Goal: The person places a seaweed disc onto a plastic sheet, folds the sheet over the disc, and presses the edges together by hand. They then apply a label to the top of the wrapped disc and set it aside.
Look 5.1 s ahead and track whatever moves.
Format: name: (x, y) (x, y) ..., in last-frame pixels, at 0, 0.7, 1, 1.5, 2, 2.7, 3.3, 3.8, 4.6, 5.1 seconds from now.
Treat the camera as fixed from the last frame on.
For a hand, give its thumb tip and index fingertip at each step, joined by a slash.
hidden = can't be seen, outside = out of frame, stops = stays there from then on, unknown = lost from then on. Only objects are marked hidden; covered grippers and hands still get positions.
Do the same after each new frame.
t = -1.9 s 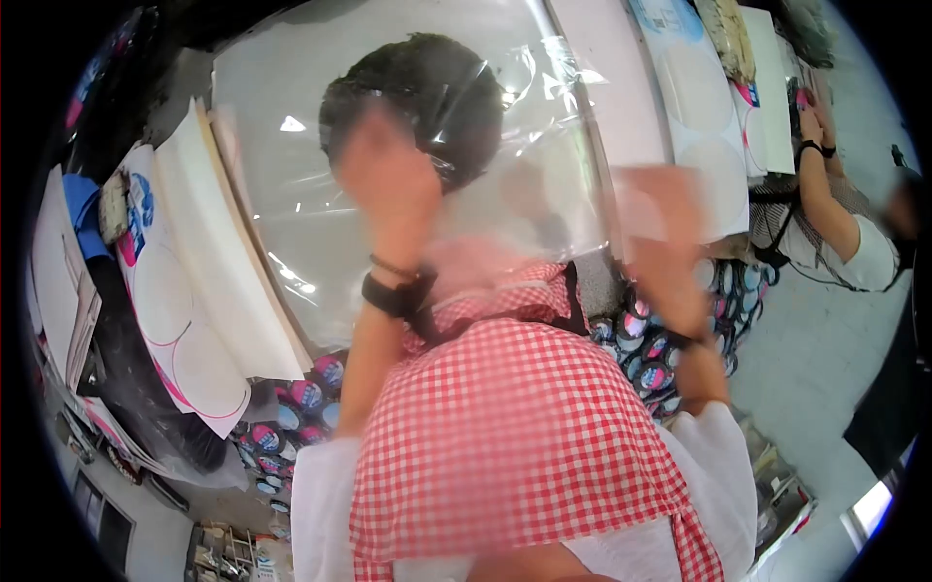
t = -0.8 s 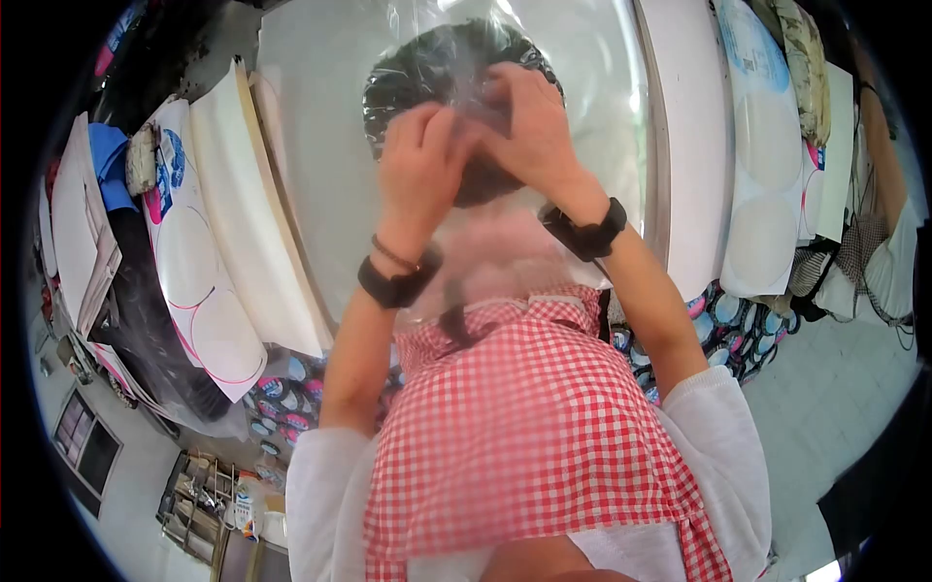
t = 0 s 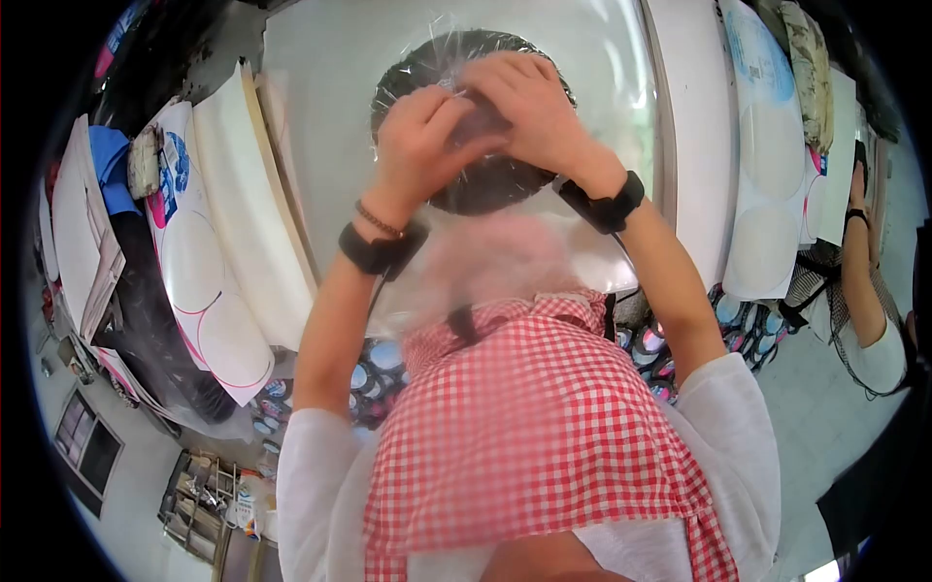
round light blue label: (759, 55) (759, 55) (759, 55) (759, 55) (760, 59) (763, 60) (668, 62) (472, 117) (469, 125) (459, 130)
white label backing sheet: (767, 157) (767, 157) (767, 157) (785, 157) (779, 148) (788, 153) (775, 152) stops
left hand: (496, 134)/(463, 97) (482, 98)/(474, 50) (487, 110)/(502, 78) (489, 105)/(490, 93) (490, 107)/(494, 93) (494, 110)/(496, 97) (491, 107)/(491, 81) (495, 139)/(474, 106) (380, 119)/(378, 72) (319, 160)/(307, 117)
right hand: (476, 126)/(468, 85) (479, 118)/(475, 69) (502, 125)/(519, 63) (744, 62)/(748, 55) (742, 69)/(749, 62) (738, 70)/(745, 69) (855, 103)/(857, 102) (534, 159)/(491, 137) (428, 123)/(426, 71) (498, 170)/(513, 120)

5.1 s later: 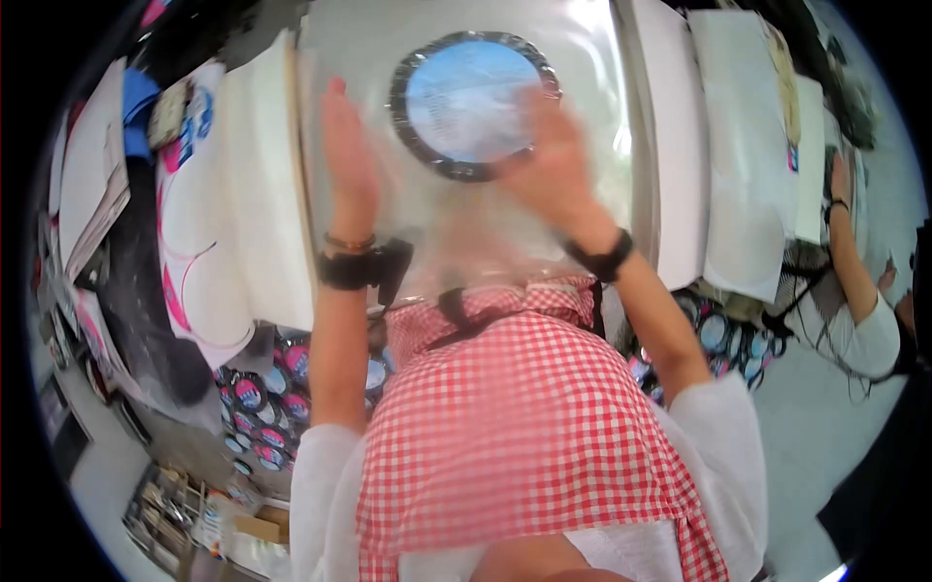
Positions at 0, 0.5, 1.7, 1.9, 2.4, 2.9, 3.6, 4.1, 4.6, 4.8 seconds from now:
dark round seaweed disc: (475, 106) (493, 110) (490, 107) (485, 107) (466, 94) hidden hidden hidden hidden hidden
dark round seaweed disc: hidden hidden hidden hidden hidden outside (499, 141) (493, 122) (478, 127) (477, 132)
clear plastic sheet: (475, 106) (493, 110) (490, 107) (485, 107) (466, 94) hidden hidden hidden hidden hidden
clear plastic sheet: hidden hidden hidden hidden hidden (485, 126) (485, 126) (485, 126) (474, 156) (471, 162)
round pink and blue label: (192, 128) (184, 130) (414, 63) (496, 86) (486, 65) hidden hidden hidden hidden hidden
left hand: (352, 106)/(344, 76) (225, 123)/(219, 121) (414, 153)/(411, 100) (474, 153)/(493, 112) (392, 101)/(375, 65) (116, 297)/(131, 123) (454, 142)/(410, 105) (453, 115)/(430, 90) (411, 264)/(416, 241) (405, 256)/(404, 245)
right hand: (503, 143)/(518, 100) (485, 174)/(477, 128) (539, 125)/(560, 85) (538, 128)/(557, 86) (553, 118)/(557, 74) outside (573, 141)/(588, 122) (532, 118)/(550, 84) (492, 152)/(499, 116) (486, 158)/(498, 116)

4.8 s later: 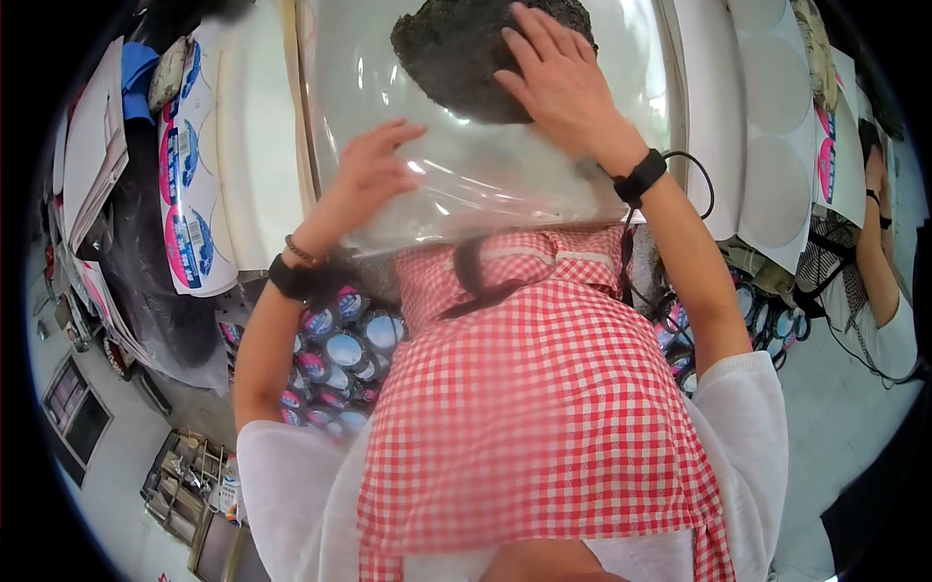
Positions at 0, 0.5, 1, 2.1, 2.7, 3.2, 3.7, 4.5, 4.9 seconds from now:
dark round seaweed disc: (488, 51) (499, 34) (500, 29) (498, 21) (496, 20) (497, 15) (493, 16) (513, 24) (512, 26)
clear plastic sheet: (484, 87) (498, 58) (506, 51) (498, 19) (496, 19) (496, 16) (493, 18) (517, 22) (517, 25)
white label backing sheet: (776, 102) (776, 102) (776, 102) (776, 102) (776, 102) (776, 102) (776, 102) (758, 104) (715, 73)
left hand: (410, 189)/(409, 178) (478, 48)/(456, 36) (494, 56)/(476, 23) (493, 32)/(484, 11) (493, 24)/(474, 4) (505, 13)/outside (511, 14)/outside (521, 13)/outside (522, 13)/outside
right hand: (498, 77)/(510, 35) (540, 100)/(549, 96) unknown

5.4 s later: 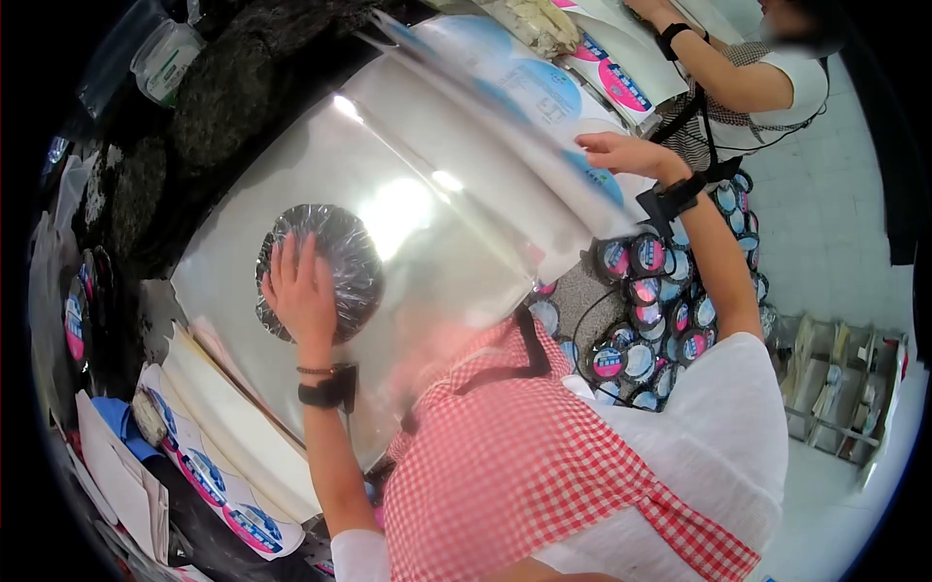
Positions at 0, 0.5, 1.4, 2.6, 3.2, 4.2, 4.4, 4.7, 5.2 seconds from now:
white label backing sheet: (517, 138) (475, 154) stops
right hand: (581, 162)/(572, 156) (581, 124)/(586, 89) (421, 62)/(431, 20) (431, 63)/(453, 20) unknown

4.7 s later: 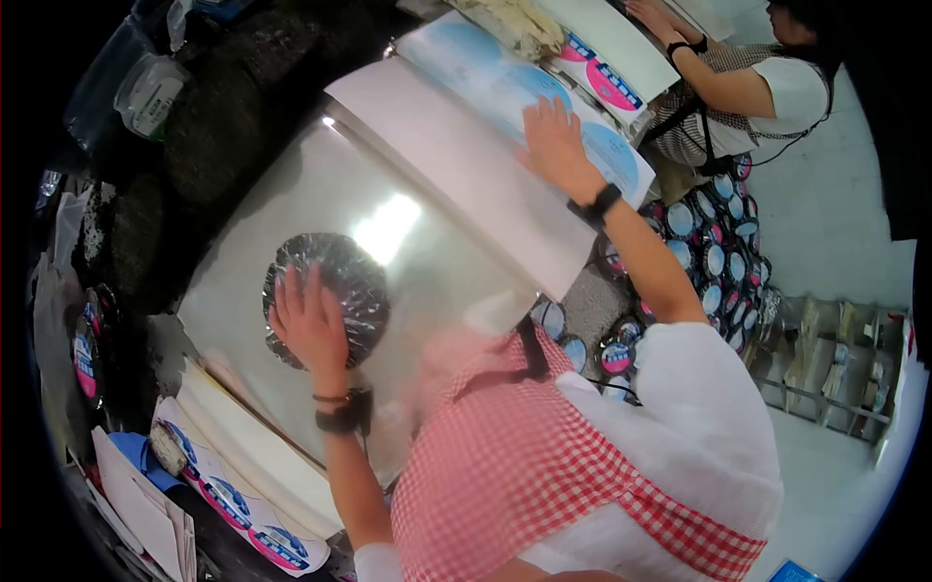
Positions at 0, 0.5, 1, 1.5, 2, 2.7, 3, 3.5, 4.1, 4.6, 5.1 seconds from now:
dark round seaweed disc: (326, 301) (329, 301) (325, 304) (322, 305) (319, 303) (331, 302) (331, 302) (329, 304) (314, 317) stops
clear plastic sheet: (326, 301) (329, 301) (325, 304) (322, 305) (319, 303) (331, 302) (331, 302) (329, 304) (314, 317) stops
round light blue label: (607, 160) (607, 160) (607, 160) (607, 160) (601, 162) (591, 164) (585, 164) (713, 114) (311, 299) (320, 304) (321, 307)
left hand: (324, 292)/(313, 264) (323, 291)/(314, 265) (324, 292)/(315, 267) (324, 292)/(313, 267) (323, 292)/(313, 267) (322, 289)/(313, 263) (320, 290)/(310, 263) (318, 290)/(306, 273) (319, 311)/(306, 294) (312, 311)/(290, 300) (260, 385)/(244, 357)
right hand: (519, 145)/(529, 115) (525, 224)/(532, 192) (487, 213)/(482, 193) (434, 183)/(430, 173) (494, 127)/(491, 117) (586, 211)/(587, 203) (588, 206)/(588, 198) (730, 161)/(726, 151) (361, 305)/(323, 315) (290, 303)/(275, 271) (294, 331)/(274, 304)

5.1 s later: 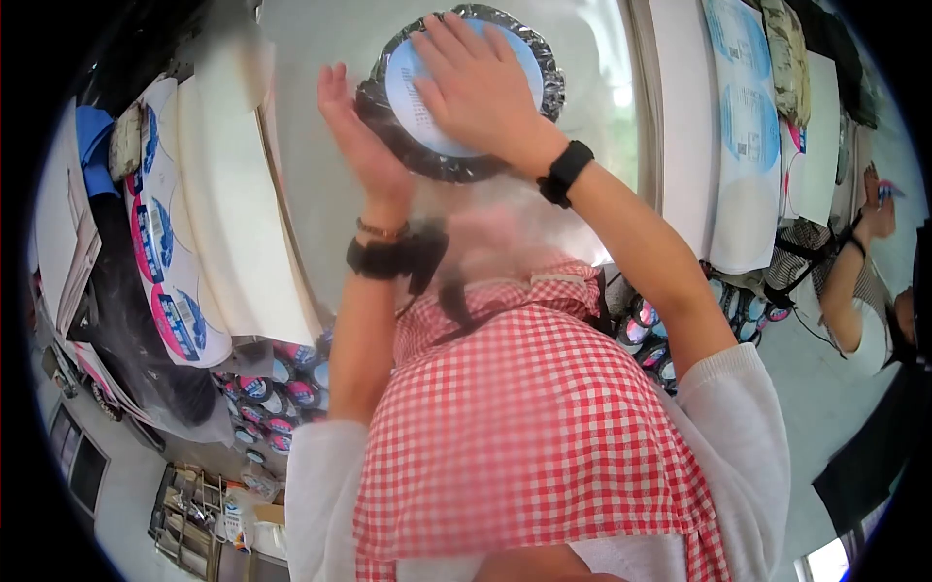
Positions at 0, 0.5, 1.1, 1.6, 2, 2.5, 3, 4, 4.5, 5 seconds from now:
dark round seaweed disc: (463, 95) (471, 95) (475, 129) (479, 127) (493, 119) (474, 103) (278, 144) hidden hidden hidden
dark round seaweed disc: hidden hidden hidden hidden hidden hidden hidden outside (479, 114) (474, 128)
clear plastic sheet: (463, 95) (471, 95) (475, 129) (479, 127) (493, 119) (474, 103) (278, 144) hidden hidden hidden
round pink and blue label: (179, 320) (179, 320) (177, 319) (174, 311) (93, 450) (466, 96) (239, 155) hidden hidden hidden
left hand: (326, 109)/(325, 66) (437, 116)/(395, 78) (209, 320)/(193, 320) (168, 359)/(160, 348) (173, 344)/(149, 332) (495, 175)/(497, 125) (165, 209)/(173, 139) (319, 122)/(310, 83) (410, 114)/(378, 89) (418, 136)/(409, 128)
right hand: (418, 84)/(422, 40) (522, 96)/(571, 50) (451, 126)/(456, 61) (448, 125)/(455, 58) (557, 127)/(578, 78) (532, 124)/(550, 71) outside outside (543, 94)/(564, 61) (529, 118)/(550, 75)

